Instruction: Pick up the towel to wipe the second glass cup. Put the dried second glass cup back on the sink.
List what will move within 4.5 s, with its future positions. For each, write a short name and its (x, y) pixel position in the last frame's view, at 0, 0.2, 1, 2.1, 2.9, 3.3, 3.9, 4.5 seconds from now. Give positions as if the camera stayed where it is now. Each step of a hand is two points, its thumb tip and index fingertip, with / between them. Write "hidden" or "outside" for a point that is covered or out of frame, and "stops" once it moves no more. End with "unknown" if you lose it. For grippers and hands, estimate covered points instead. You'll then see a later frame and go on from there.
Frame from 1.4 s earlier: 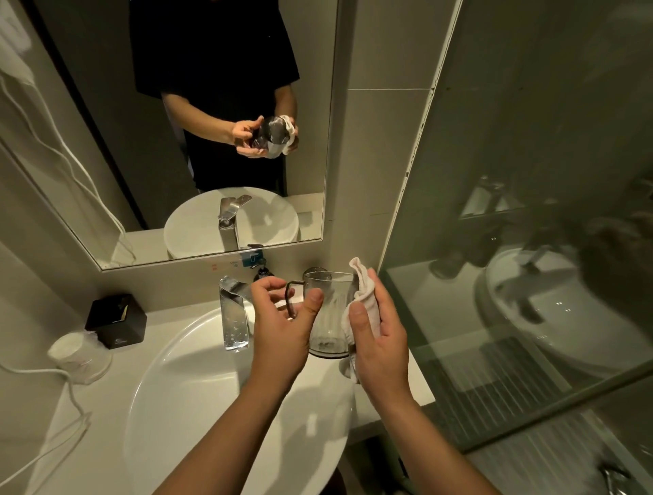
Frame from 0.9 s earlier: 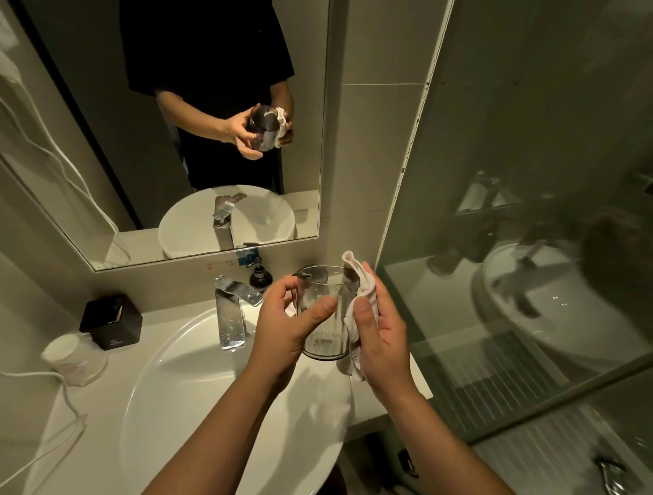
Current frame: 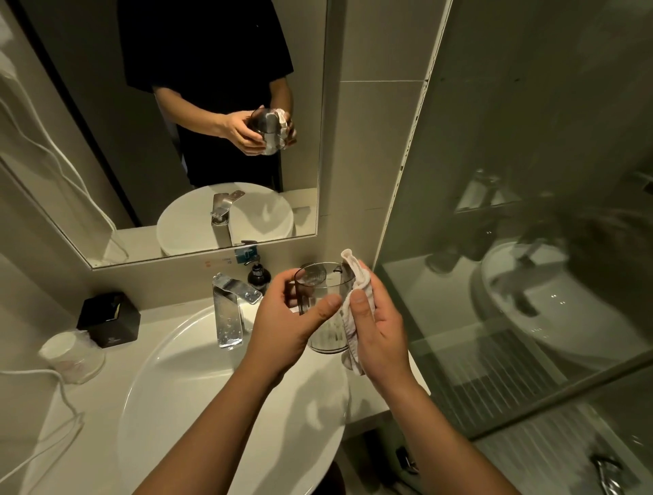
clear glass cup with handle: (324, 307) (322, 308) (328, 304) (360, 295) (357, 279) (356, 260) (345, 267) (342, 271)
small white towel: (356, 294) (352, 292) (356, 325) (376, 360) (385, 365) stops
left hand: (341, 301)/(313, 272) (342, 302)/(308, 276) (344, 291)/(313, 270) (375, 304)/(345, 267) (357, 297)/(349, 263) (353, 277)/(352, 248) (345, 281)/(338, 254) (342, 283)/(330, 253)
right hand: (352, 287)/(354, 263) (348, 287)/(348, 263) (363, 287)/(348, 302) (370, 307)/(341, 320) (376, 301)/(387, 255) (362, 275)/(357, 247) (351, 281)/(345, 259) (350, 285)/(343, 258)

